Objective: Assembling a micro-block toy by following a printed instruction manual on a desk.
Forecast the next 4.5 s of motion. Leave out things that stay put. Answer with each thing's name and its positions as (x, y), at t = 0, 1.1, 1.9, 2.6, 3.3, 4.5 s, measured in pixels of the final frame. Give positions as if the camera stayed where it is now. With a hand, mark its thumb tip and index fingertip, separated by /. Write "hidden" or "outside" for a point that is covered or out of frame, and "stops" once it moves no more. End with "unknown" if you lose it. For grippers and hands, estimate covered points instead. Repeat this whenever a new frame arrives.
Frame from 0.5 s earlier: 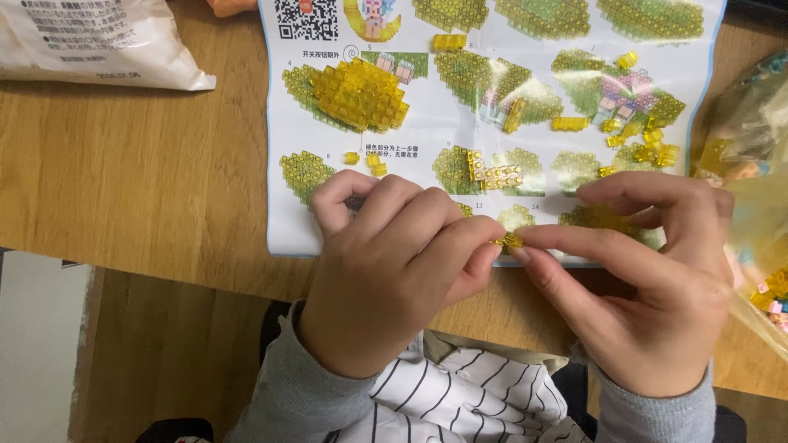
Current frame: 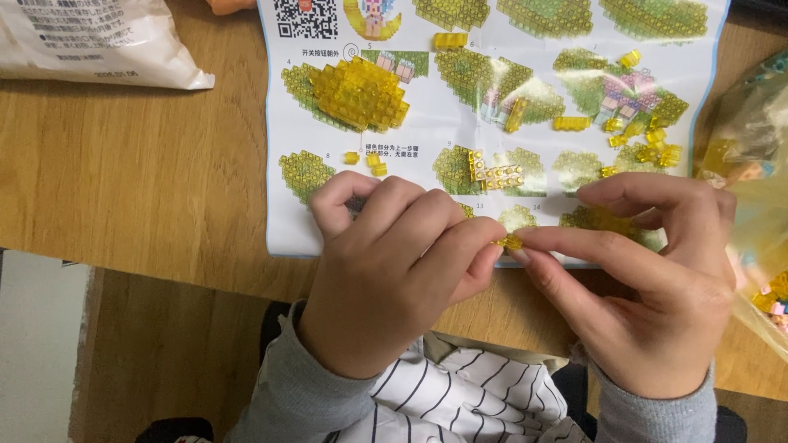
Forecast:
small translucent yellow brick strip: (508, 242) hidden (536, 239) stops
left hand: (487, 219)/(481, 235) (492, 253)/(488, 252) (516, 232)/(518, 236) (517, 227)/(518, 239) (513, 228)/(515, 236) (508, 228)/(509, 243)
right hand: (526, 235)/(531, 227) (519, 275)/(514, 254) (554, 244)/(560, 230) (561, 240)/(560, 228) (559, 237)/(560, 225) (566, 233)/(560, 230)

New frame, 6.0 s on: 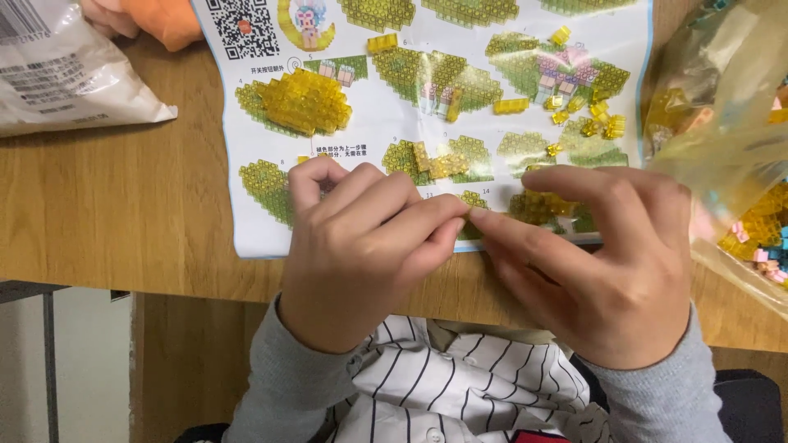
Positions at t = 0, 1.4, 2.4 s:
L-shaped translucent yellow brick assembly: (438, 162) (438, 162) (470, 200)
left hand: (452, 196)/(451, 219) (441, 188)/(424, 154) (457, 168)/(479, 147)
right hand: (484, 222)/(483, 209) (502, 226)/(505, 213) (495, 197)/(499, 197)

